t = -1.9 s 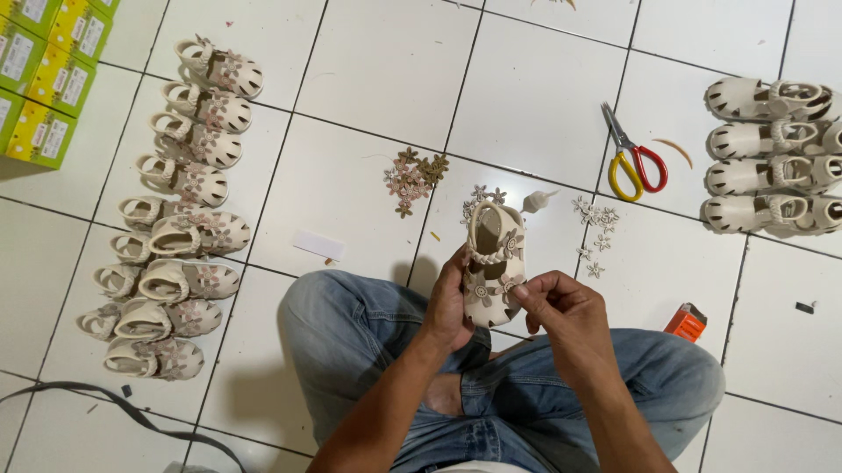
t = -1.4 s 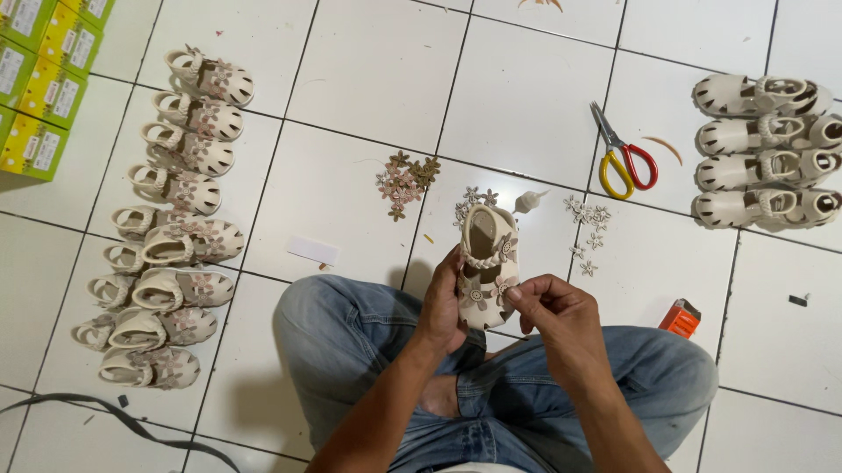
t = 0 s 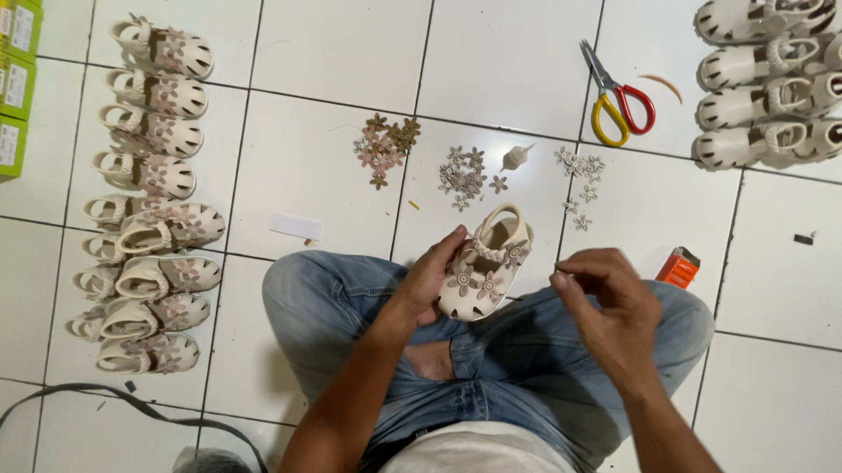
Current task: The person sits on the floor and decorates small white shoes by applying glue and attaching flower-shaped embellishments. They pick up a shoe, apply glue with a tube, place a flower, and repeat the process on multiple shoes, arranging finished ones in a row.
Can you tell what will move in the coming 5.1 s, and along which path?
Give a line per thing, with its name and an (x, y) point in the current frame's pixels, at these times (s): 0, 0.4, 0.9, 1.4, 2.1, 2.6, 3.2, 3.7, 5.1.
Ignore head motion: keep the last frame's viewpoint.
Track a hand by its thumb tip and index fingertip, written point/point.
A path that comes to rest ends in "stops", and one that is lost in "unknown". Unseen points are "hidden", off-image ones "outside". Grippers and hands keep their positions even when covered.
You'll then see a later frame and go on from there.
small white shoe with flower decorations: (483, 267) (500, 294) (499, 306) (502, 300) (551, 242) (547, 248) (521, 235) (520, 230) (500, 216)
pink flower embellishment: (489, 286) (497, 310) (495, 315) hidden hidden (544, 263) hidden hidden hidden
left hand: (460, 230)/(491, 246) (500, 237)/(506, 272) (511, 255)/(502, 291) (491, 251)/(508, 282) (492, 234)/(513, 230) (495, 268)/(515, 244) (528, 271)/(530, 249) (525, 265)/(521, 260) (461, 227)/(476, 200)
right hand: (547, 280)/(550, 268) (516, 329)/(517, 295) (505, 330)/(516, 336) (523, 324)/(523, 297) (587, 284)/(582, 259) (622, 244)/(571, 220) (575, 217)/(537, 192) (574, 214)/(541, 190) (558, 195)/(504, 192)

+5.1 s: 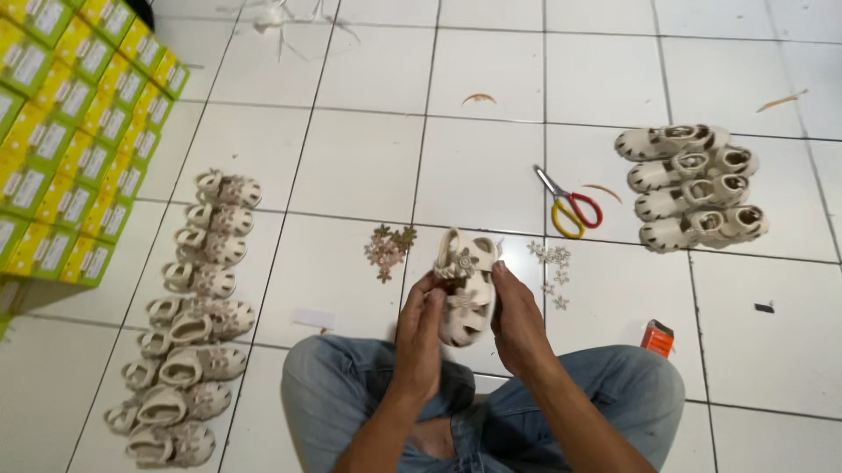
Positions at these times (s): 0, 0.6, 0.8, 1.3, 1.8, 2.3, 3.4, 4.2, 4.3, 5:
small white shoe with flower decorations: (466, 284) (443, 305) (442, 307) (448, 307) (456, 313) (456, 351) (448, 342) (451, 332) (446, 317) (417, 255)
small white glue bottle: (492, 252) (492, 252) (492, 252) (492, 252) (492, 252) (492, 252) (492, 252) (492, 252) (492, 252) (518, 256)
pink flower embellishment: hidden hidden hidden hidden hidden hidden hidden (451, 338) (446, 328) (410, 261)
left hand: (436, 292)/(448, 275) (412, 281)/(459, 279) (413, 287)/(458, 284) (413, 288)/(462, 287) (424, 291)/(468, 289) (447, 285)/(490, 319) (399, 324)/(457, 311) (444, 364)/(427, 321) (437, 344)/(425, 308) (407, 284)/(396, 254)
right hand: (503, 265)/(468, 267) (473, 317)/(474, 298) (461, 333)/(468, 313) (487, 319)/(480, 303) (493, 326)/(489, 321) (473, 374)/(483, 367) (492, 382)/(497, 340) (484, 308)/(473, 309) (490, 292)/(476, 298) (512, 258)/(517, 248)

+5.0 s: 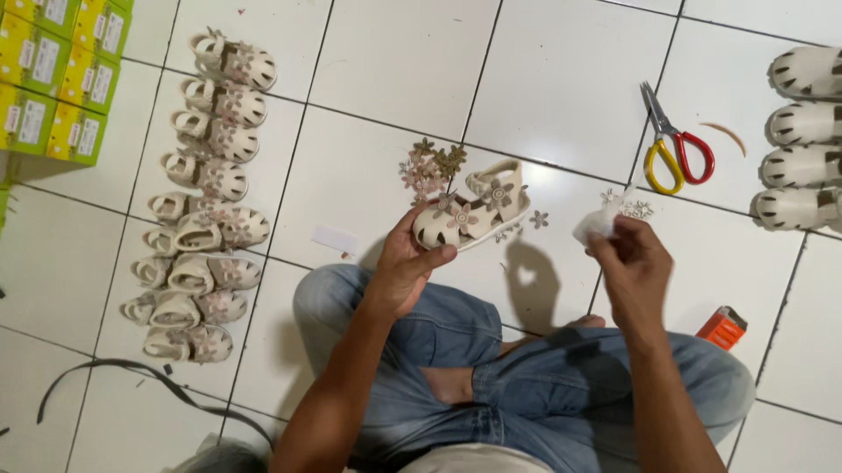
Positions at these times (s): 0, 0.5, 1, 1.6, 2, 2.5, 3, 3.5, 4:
small white shoe with flower decorations: (471, 210) (471, 238) (468, 242) (470, 238) (474, 240) (477, 243) (477, 244) (477, 245) (480, 251)
small white glue bottle: (599, 225) (603, 319) (572, 304) (565, 299) (573, 306) (570, 306) (569, 306) (590, 325) (588, 309)
pink flower embellishment: (460, 217) (460, 245) (459, 252) (462, 249) (464, 252) (467, 255) (469, 255) (464, 256) (472, 262)
left hand: (454, 250)/(443, 201) (445, 281)/(444, 232) (441, 291)/(441, 230) (446, 287)/(441, 226) (449, 290)/(444, 229) (453, 293)/(448, 232) (454, 292)/(449, 232) (451, 294)/(444, 242) (459, 302)/(450, 242)
right hand: (595, 232)/(604, 218) (598, 332)/(614, 314) (562, 321)/(580, 300) (557, 317)/(572, 294) (564, 318)/(582, 299) (561, 320)/(579, 296) (564, 318)/(576, 294) (588, 329)/(597, 313) (577, 314)/(593, 298)

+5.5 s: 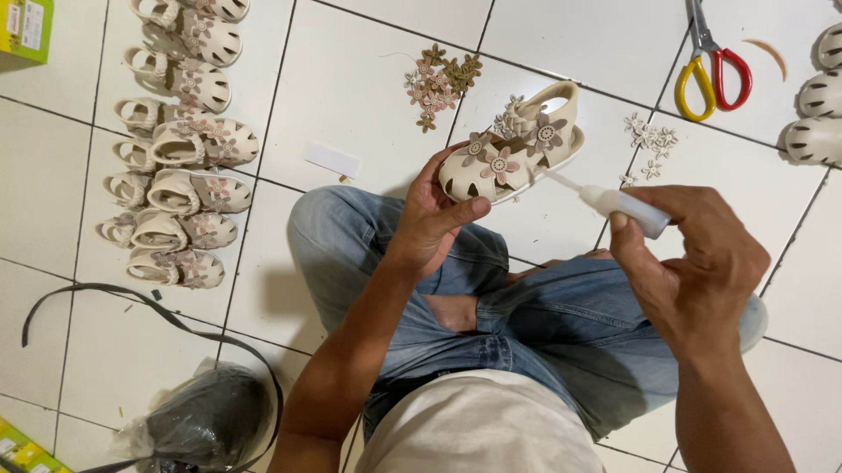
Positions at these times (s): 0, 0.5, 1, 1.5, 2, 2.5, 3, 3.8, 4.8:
small white shoe with flower decorations: (510, 151) (498, 150) (395, 121) (372, 111) (376, 107) (440, 137) (480, 170) (485, 174) (518, 208)
small white glue bottle: (624, 210) (632, 207) (603, 102) (592, 110) stops
pink flower embellishment: (499, 164) (483, 162) (378, 141) (353, 131) (361, 126) (425, 152) (470, 188) (480, 194) (515, 214)
small pink flower embellishment: hidden hidden hidden hidden (446, 87) (504, 156) (498, 183) (507, 189) (533, 229)
left hand: (484, 204)/(472, 147) (471, 197)/(461, 146) (382, 171)/(364, 129) (357, 154)/(347, 122) (356, 151)/(349, 117) (423, 183)/(405, 137) (458, 226)/(442, 161) (471, 228)/(451, 165) (484, 228)/(485, 166)
right hand: (615, 207)/(632, 196) (630, 204)/(645, 190) (600, 100)/(612, 97) (509, 107)/(517, 98) (445, 85)/(452, 82) (518, 166)/(514, 157) (511, 192)/(512, 188) (516, 188)/(519, 189) (574, 236)/(593, 184)

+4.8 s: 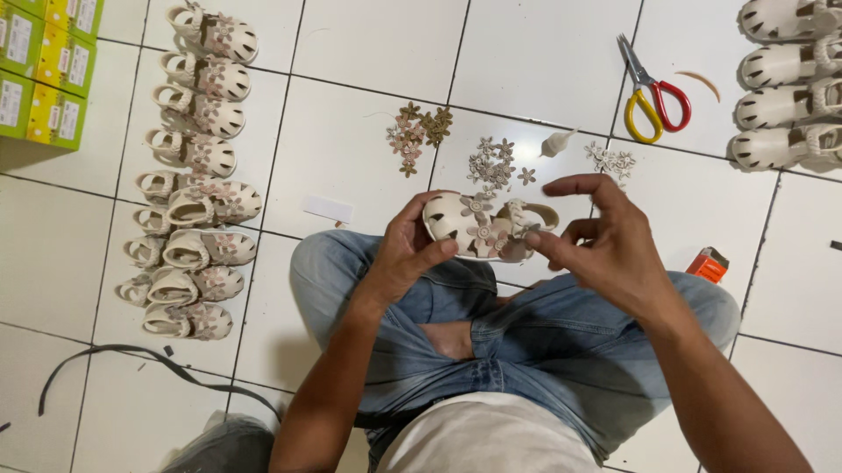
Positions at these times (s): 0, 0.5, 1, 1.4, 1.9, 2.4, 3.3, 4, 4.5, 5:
small white shoe with flower decorations: (484, 227) (498, 235) (505, 242) (514, 247) (512, 240) (512, 238) (513, 246) (467, 261) (469, 266) (459, 244)
pink flower embellishment: (483, 233) (503, 245) (511, 255) (516, 258) (512, 250) (513, 246) hidden (475, 279) (483, 285) (478, 265)
small pink flower embellishment: (500, 244) (509, 260) (515, 268) (520, 273) (522, 268) (523, 265) hidden (494, 272) (503, 276) (490, 256)
left hand: (454, 246)/(454, 196) (476, 258)/(475, 202) (483, 264)/(487, 205) (487, 259)/(502, 209) (480, 251)/(490, 203) (481, 243)/(491, 203) (477, 236)/(468, 206) (441, 232)/(486, 231) (443, 236)/(483, 239) (421, 220)/(470, 216)
right hand: (532, 245)/(544, 200) (514, 261)/(522, 255) (522, 270)/(519, 264) (527, 278)/(533, 272) (534, 278)/(530, 260) (528, 275)/(525, 256) (518, 273)/(524, 265) (518, 277)/(520, 249) (513, 268)/(515, 264) (553, 258)/(546, 240)

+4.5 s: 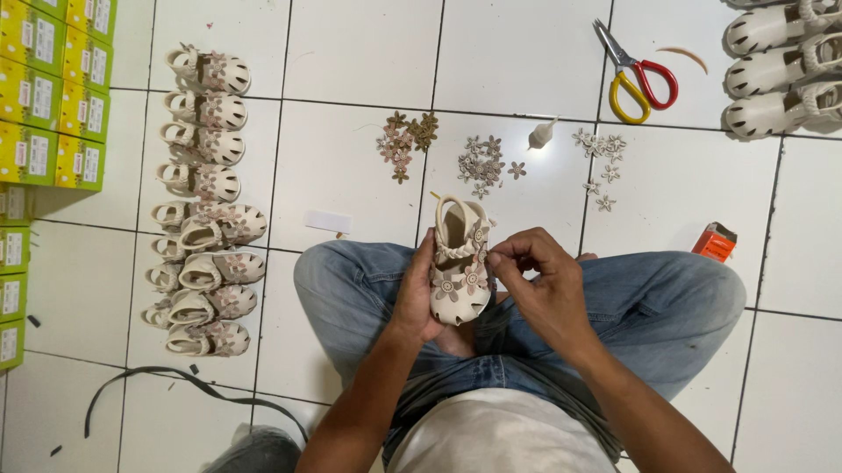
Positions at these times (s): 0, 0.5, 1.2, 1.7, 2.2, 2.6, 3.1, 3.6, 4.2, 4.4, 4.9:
small white shoe with flower decorations: (460, 261) (449, 241) (455, 240) (470, 240) (462, 210) (321, 186) (219, 172) (234, 183) stops
pink flower embellishment: (471, 279) (464, 259) (470, 254) hidden hidden hidden hidden hidden hidden hidden hidden
small pink flower embellishment: (487, 267) (475, 249) (483, 244) hidden hidden hidden hidden hidden hidden hidden hidden
left hand: (427, 235)/(467, 233) (403, 220)/(452, 213) (395, 222)/(454, 207) (467, 227)/(458, 203) (414, 235)/(394, 201) (292, 190)/(289, 187) (200, 172)/(167, 150) (174, 219)/(161, 206) (183, 173)/(171, 166) (172, 165)/(151, 151) (483, 232)/(481, 202)
right hand: (493, 258)/(496, 254) (535, 245)/(529, 229) (492, 270)/(491, 228) (479, 294)/(503, 232) (471, 251)/(475, 206) (359, 215)/(361, 164) (496, 219)/(499, 197) (494, 228)/(496, 210) (495, 246)/(495, 229) (495, 243)/(494, 222) (567, 221)/(568, 202)

